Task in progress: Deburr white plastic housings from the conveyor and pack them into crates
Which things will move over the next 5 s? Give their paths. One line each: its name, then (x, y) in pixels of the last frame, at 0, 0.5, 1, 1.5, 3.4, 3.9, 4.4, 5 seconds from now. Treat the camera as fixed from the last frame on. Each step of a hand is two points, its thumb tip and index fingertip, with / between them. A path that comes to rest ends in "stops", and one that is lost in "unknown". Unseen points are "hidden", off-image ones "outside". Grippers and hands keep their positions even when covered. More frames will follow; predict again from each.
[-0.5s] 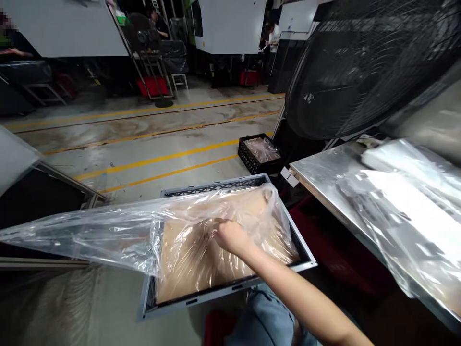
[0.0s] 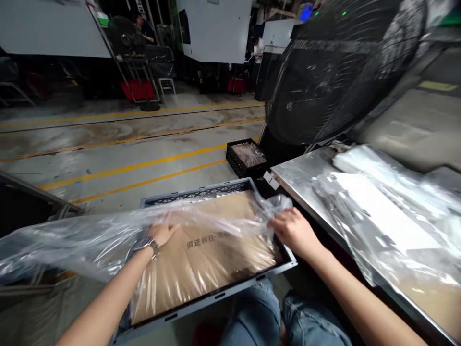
clear plastic liner bag: (187, 229) (188, 242) (186, 250) (178, 253) (199, 247) (202, 241) (203, 247) (206, 243)
left hand: (185, 222)/(180, 214) (213, 314)/(229, 298) (246, 258)/(243, 249) (238, 299)/(240, 297) unknown
right hand: (275, 225)/(270, 231) (288, 242)/(297, 223) (331, 219)/(341, 203) (229, 250)/(224, 237) (183, 236)/(182, 227) (203, 206)/(213, 211) (210, 220)/(207, 221) (219, 214)/(220, 216)

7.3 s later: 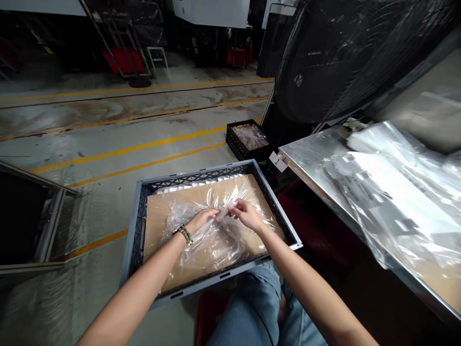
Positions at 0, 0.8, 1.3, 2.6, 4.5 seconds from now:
left hand: (223, 213)/(222, 216) (227, 212)/(225, 215) (222, 204)/(225, 212) (221, 213)/(221, 216) unknown
right hand: (228, 209)/(231, 212) (221, 207)/(220, 207) (230, 216)/(231, 219) (223, 210)/(224, 207) outside

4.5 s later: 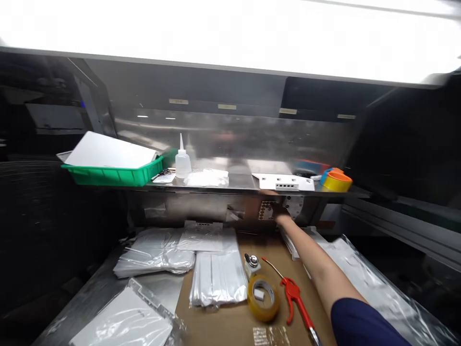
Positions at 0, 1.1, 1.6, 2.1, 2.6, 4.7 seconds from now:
white printed label with QR code: hidden hidden (279, 232) (282, 268) outside hidden

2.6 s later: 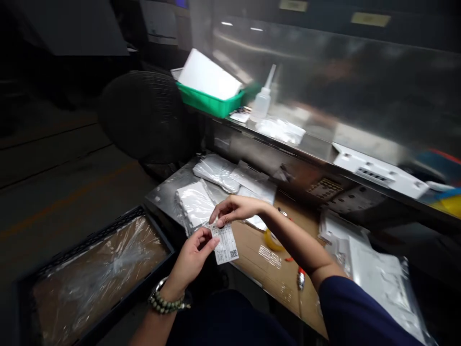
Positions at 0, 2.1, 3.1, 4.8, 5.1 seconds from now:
white printed label with QR code: (223, 241) (29, 340) (30, 342) (51, 325) (53, 324)
right hand: (218, 225)/(212, 224) (34, 342)/(43, 336) (24, 343)/(30, 342) outside/(53, 322) outside/(57, 323)

